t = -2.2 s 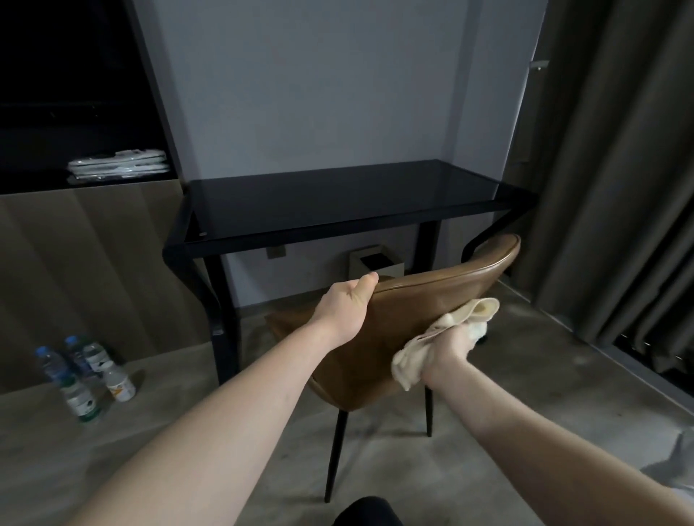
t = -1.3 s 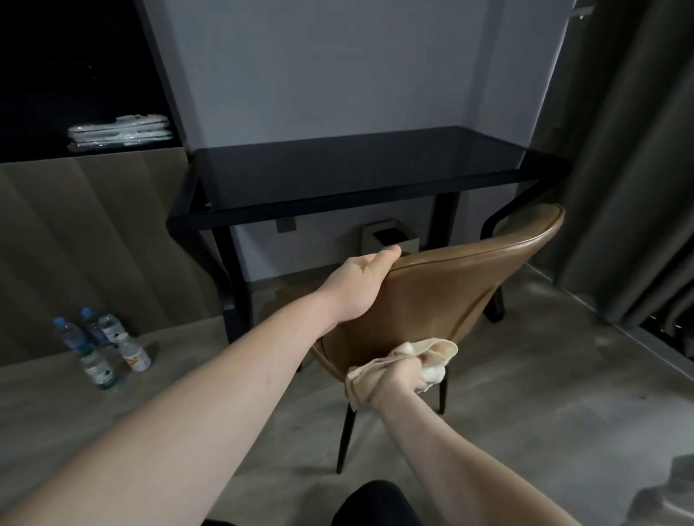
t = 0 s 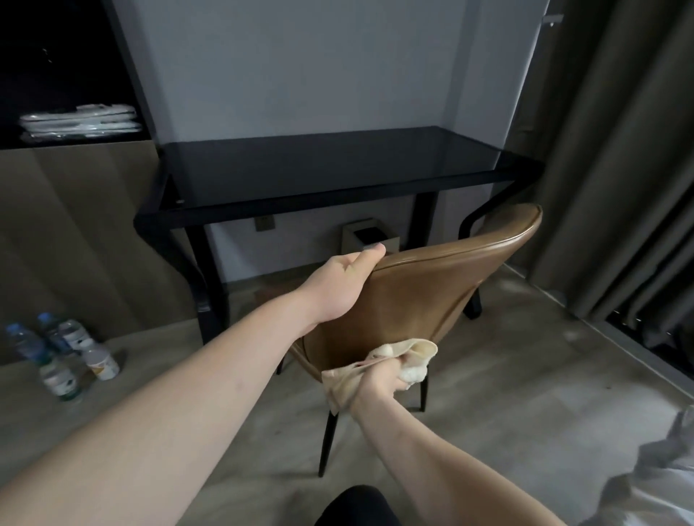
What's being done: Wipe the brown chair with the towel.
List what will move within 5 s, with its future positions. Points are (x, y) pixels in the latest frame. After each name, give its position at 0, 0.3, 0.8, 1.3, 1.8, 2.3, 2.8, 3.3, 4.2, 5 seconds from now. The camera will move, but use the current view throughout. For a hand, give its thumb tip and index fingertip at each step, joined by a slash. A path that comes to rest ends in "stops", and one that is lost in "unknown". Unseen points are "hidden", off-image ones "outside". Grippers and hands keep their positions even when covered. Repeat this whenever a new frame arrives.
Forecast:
cream towel: (374, 367) (367, 374) (384, 312) (378, 377) (410, 323) (374, 344) (367, 391) (435, 320) (365, 393) (485, 241)
brown leather chair: (396, 309) (395, 310) (395, 336) (397, 310) (379, 322) (385, 311) (390, 319) (372, 348) (365, 330) (343, 365)
left hand: (379, 244)/(386, 254) (381, 244)/(386, 258) (390, 250)/(393, 285) (375, 242)/(381, 285) (374, 245)/(368, 290) (432, 237)/(416, 272) (455, 245)/(382, 269) (452, 248)/(377, 281) (389, 260)/(315, 283) (386, 247)/(364, 284)
right hand: (405, 349)/(410, 367) (380, 354)/(369, 348) (399, 288)/(380, 284) (386, 361)/(380, 356) (433, 305)/(403, 301) (404, 315)/(397, 335) (382, 372)/(367, 367) (467, 290)/(436, 291) (366, 380)/(364, 370) (466, 274)/(514, 217)

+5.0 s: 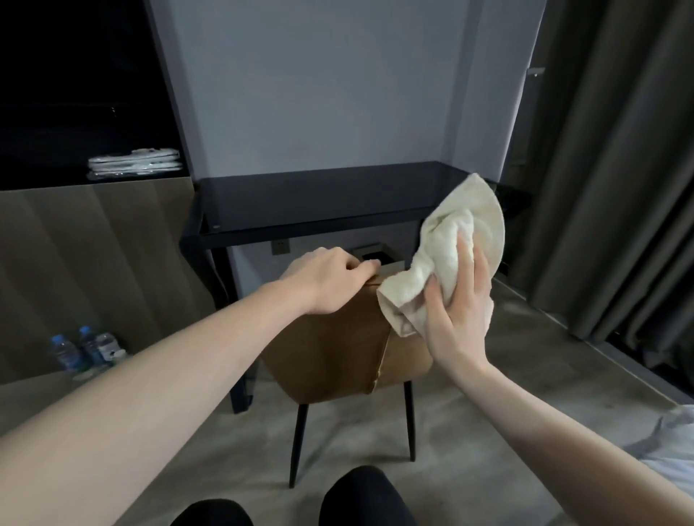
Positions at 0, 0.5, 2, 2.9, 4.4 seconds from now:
cream towel: (447, 249) (450, 262) (390, 295) (390, 319) (397, 328)
brown leather chair: (347, 342) (356, 310) (328, 313) (344, 304) (347, 306)
left hand: (377, 254)/(364, 284) (346, 238)/(318, 266) (333, 242)/(313, 262) stops
right hand: (434, 273)/(467, 233) (462, 236)/(459, 227) (389, 282)/(438, 276) (411, 287)/(403, 299) (407, 315)/(402, 311)

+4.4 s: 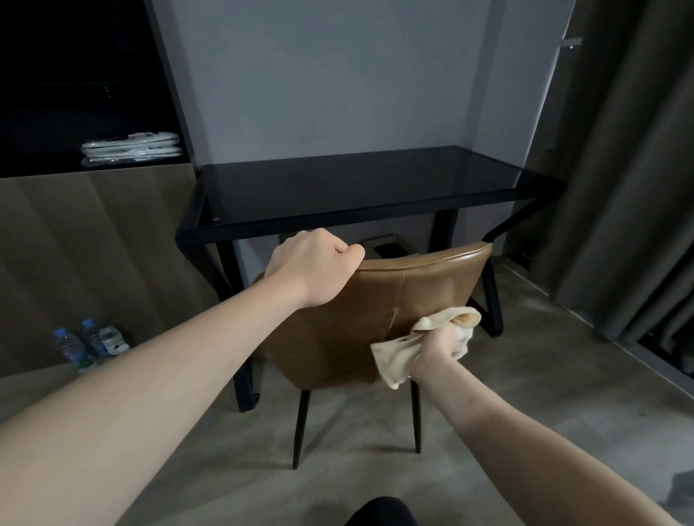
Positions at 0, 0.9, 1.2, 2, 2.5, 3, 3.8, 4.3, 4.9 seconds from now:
cream towel: (421, 343) (367, 355) (426, 351) (376, 374) (431, 363) (389, 366) (443, 258) (407, 266) (428, 248)
brown leather chair: (363, 322) (367, 311) (365, 318) (369, 320) (374, 316) (365, 317) (360, 324) (355, 328) (366, 304)
left hand: (351, 239)/(326, 270) (350, 240)/(325, 269) (349, 239)/(325, 266) (351, 238)/(329, 271) (350, 243)/(325, 267) (351, 240)/(327, 267) (349, 240)/(324, 270) (323, 239)/(310, 273) (336, 248)/(325, 282)
right hand: (432, 327)/(426, 321) (391, 335)/(380, 344) (449, 332)/(439, 332) (404, 348)/(386, 357) (441, 336)/(429, 342) (410, 349)/(399, 347) (445, 234)/(441, 212) (404, 237)/(406, 251) (441, 223)/(434, 236)

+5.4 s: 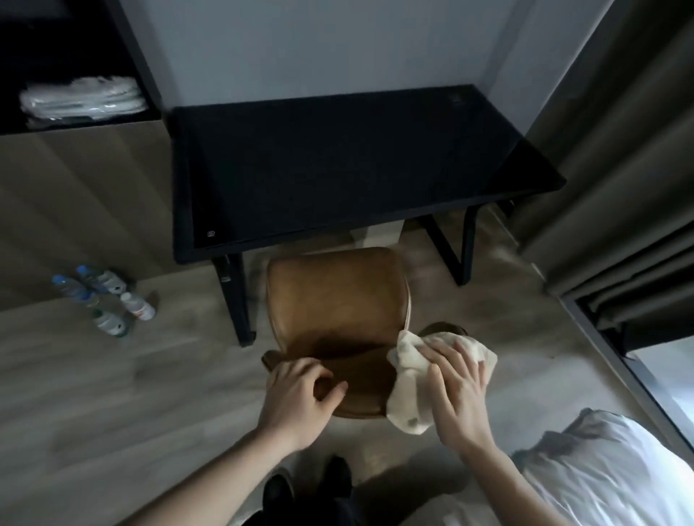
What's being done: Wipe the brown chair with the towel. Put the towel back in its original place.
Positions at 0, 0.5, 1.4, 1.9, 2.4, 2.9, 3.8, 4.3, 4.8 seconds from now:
cream towel: (423, 377) (433, 353) (506, 304) (434, 205) (198, 192) (88, 101) (18, 118) outside outside
brown leather chair: (345, 342) (344, 323) (393, 303) (398, 312) (398, 312) (398, 312) hidden hidden hidden
left hand: (345, 380)/(333, 378) (332, 362)/(294, 343) (417, 315)/(408, 318) (410, 209)/(398, 213) (165, 192)/(151, 183) (34, 79)/(36, 89) outside outside outside
right hand: (434, 364)/(415, 347) (451, 339)/(468, 341) (518, 290)/(520, 288) (463, 197)/(455, 173) (235, 171)/(256, 152) (116, 76)/(147, 74) (19, 98)/(55, 114) outside outside

